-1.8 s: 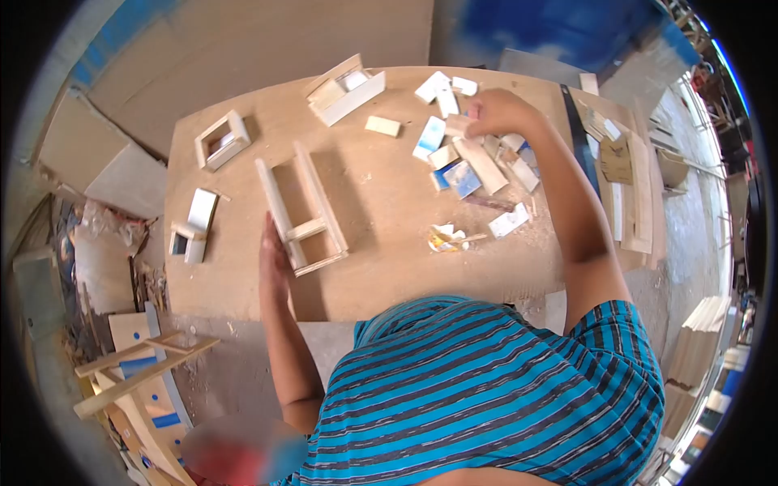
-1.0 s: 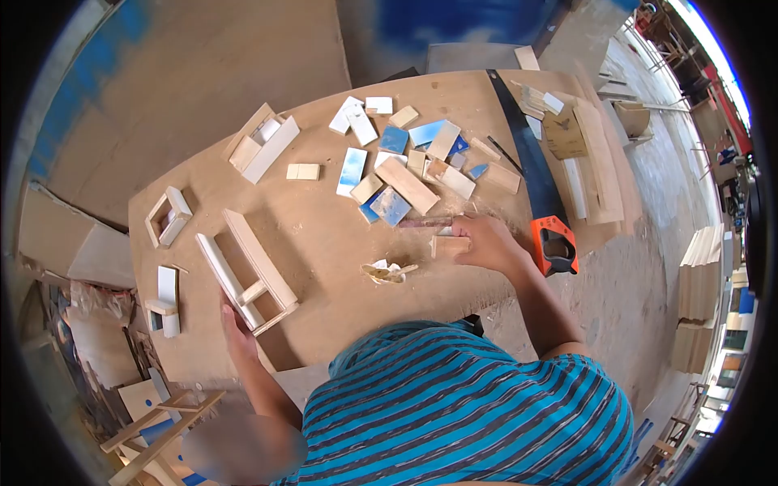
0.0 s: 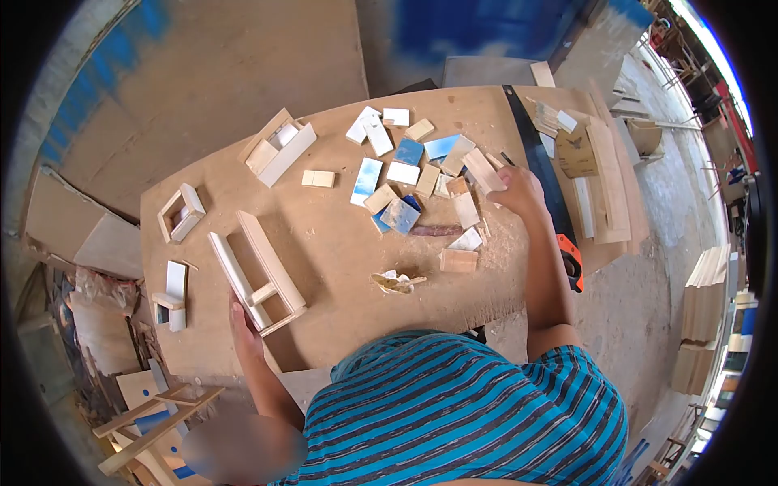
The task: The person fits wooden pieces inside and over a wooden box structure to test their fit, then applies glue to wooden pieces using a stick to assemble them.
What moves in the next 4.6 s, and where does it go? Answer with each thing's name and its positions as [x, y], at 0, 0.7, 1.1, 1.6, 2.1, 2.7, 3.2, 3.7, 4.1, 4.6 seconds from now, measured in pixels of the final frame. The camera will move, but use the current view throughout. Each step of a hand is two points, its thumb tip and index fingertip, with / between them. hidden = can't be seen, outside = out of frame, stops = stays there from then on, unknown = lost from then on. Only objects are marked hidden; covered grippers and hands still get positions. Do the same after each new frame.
long tan wooden block: [484, 173] [442, 203] [442, 203] [442, 203] [442, 203] [442, 203] [442, 203] [442, 203] [442, 203] hidden
blue and white wooden piece: [362, 125] [362, 125] [339, 134] [329, 184] [350, 212] [410, 144] [530, 177] [512, 240] [512, 240] hidden
pale rectangular wooden block: [512, 195] [512, 195] [512, 195] [512, 195] [512, 195] [512, 195] [512, 195] [510, 194] [451, 182] [230, 262]
right hand: [492, 196]/[501, 180] [382, 129]/[391, 112] [343, 155]/[332, 117] [352, 173]/[315, 165] [352, 211]/[339, 204] [417, 138]/[402, 128] [535, 170]/[524, 165] [515, 205]/[519, 188] [467, 181]/[458, 175] [242, 256]/[239, 246]

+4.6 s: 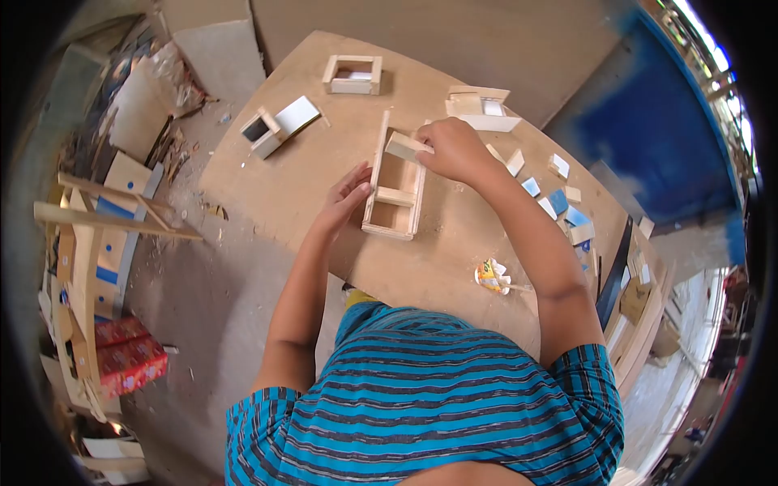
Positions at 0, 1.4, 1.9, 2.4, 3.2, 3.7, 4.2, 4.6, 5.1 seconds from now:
pale rectangular wooden block: [408, 148] [400, 144] [399, 142] [404, 102] [404, 122] [401, 115] [402, 113] [449, 109] [456, 135]
right hand: [424, 155]/[425, 146] [413, 151]/[413, 138] [413, 147]/[406, 131] [417, 106]/[412, 97] [417, 121]/[410, 110] [413, 117]/[412, 106] [412, 115]/[413, 103] [456, 113]/[461, 109] [449, 180]/[451, 172]

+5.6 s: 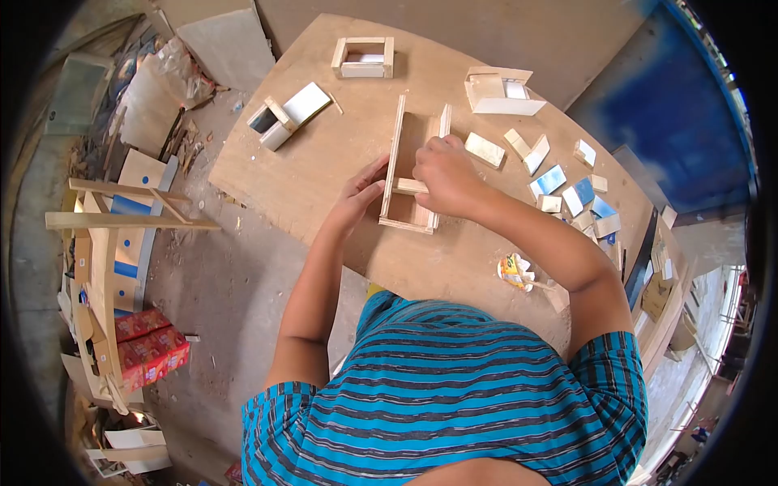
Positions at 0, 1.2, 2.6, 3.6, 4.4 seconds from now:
left hand: [384, 184]/[389, 157] [404, 196]/[405, 171] [393, 191]/[402, 170] [397, 194]/[407, 169] [376, 202]/[389, 172]
right hand: [424, 198]/[426, 185] [425, 193]/[426, 180] [429, 193]/[446, 210] [439, 198]/[443, 211] [444, 208]/[438, 193]

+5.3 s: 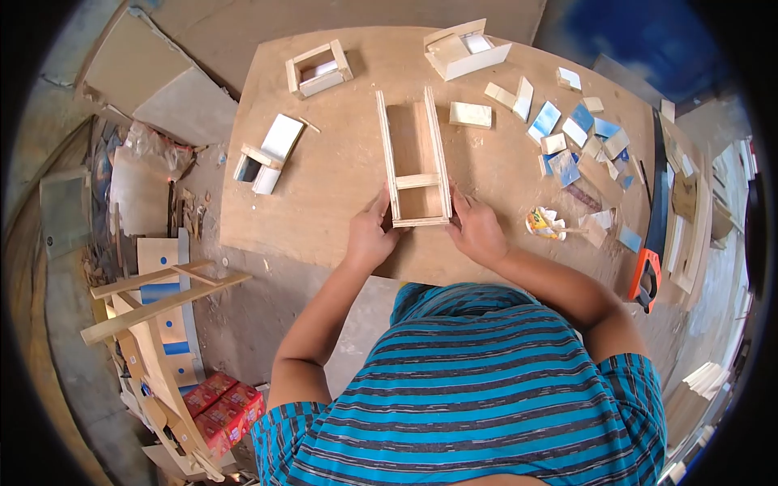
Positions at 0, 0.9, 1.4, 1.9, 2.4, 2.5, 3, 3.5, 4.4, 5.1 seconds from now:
long open wooden box structure: [413, 158] [414, 155] [414, 157] [415, 157] [414, 158] [414, 158] [420, 152] [443, 156] [454, 157] [446, 171]
left hand: [401, 224]/[390, 176] [404, 224]/[397, 189] [403, 229]/[389, 177] [402, 236]/[391, 182] [405, 231]/[394, 182] [403, 228]/[396, 185] [402, 224]/[390, 169] [422, 228]/[436, 180] [433, 229]/[459, 189] [429, 246]/[448, 204]
right hand: [450, 225]/[451, 174] [448, 224]/[449, 187] [450, 223]/[448, 185] [456, 218]/[441, 188] [448, 223]/[443, 201] [450, 222]/[444, 199] [436, 223]/[427, 193] [470, 210]/[454, 189] [482, 170]/[480, 147] [473, 123]/[472, 118]

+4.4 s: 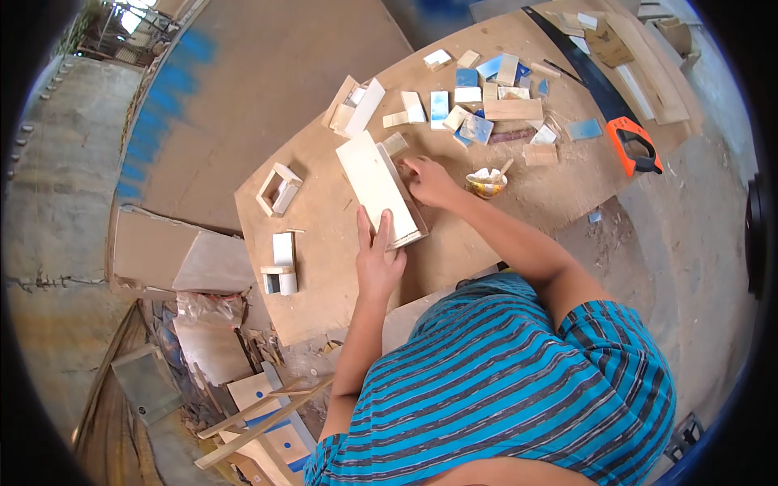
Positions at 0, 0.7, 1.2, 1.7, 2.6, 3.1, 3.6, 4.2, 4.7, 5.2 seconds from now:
long open wooden box structure: [381, 191] [384, 204] [385, 233] stops
left hand: [400, 249]/[387, 210] [404, 263]/[389, 226] [412, 289]/[393, 253] stops
right hand: [413, 183]/[401, 168] [384, 156]/[384, 152] [412, 226]/[401, 218] [419, 252]/[413, 240] [419, 251]/[412, 241] [351, 198]/[343, 183] [344, 208]/[343, 199] [347, 207]/[350, 198] stops

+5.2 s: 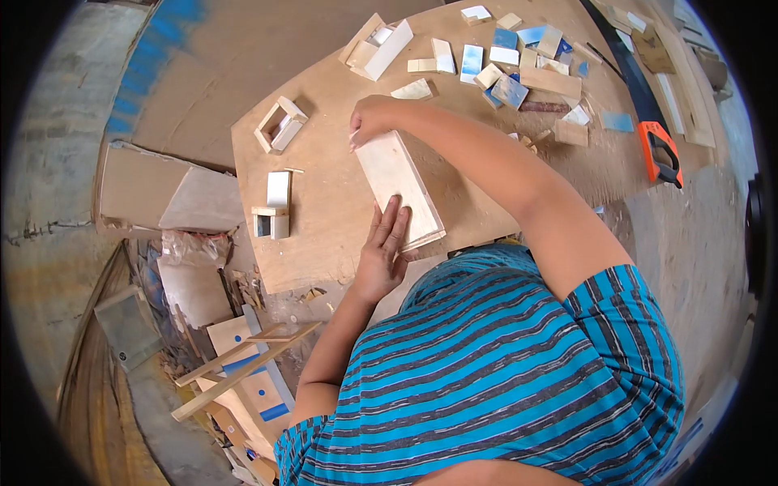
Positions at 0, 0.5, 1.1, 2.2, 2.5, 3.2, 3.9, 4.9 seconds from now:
long open wooden box structure: [399, 190] [400, 191] [400, 191] [396, 183] [395, 183] [386, 186] [316, 216] [337, 208]
left hand: [414, 251]/[409, 207] [413, 251]/[412, 207] [411, 250]/[413, 207] [378, 226]/[366, 200] [382, 195]/[380, 181] [371, 199]/[375, 187] [297, 227]/[304, 222] [515, 181]/[468, 131]
right hand: [355, 150]/[361, 139] [357, 152]/[360, 138] [356, 151]/[361, 136] [435, 144]/[431, 140] [434, 166]/[431, 158] [425, 175]/[417, 172] [341, 209]/[344, 194] [577, 148]/[577, 122]

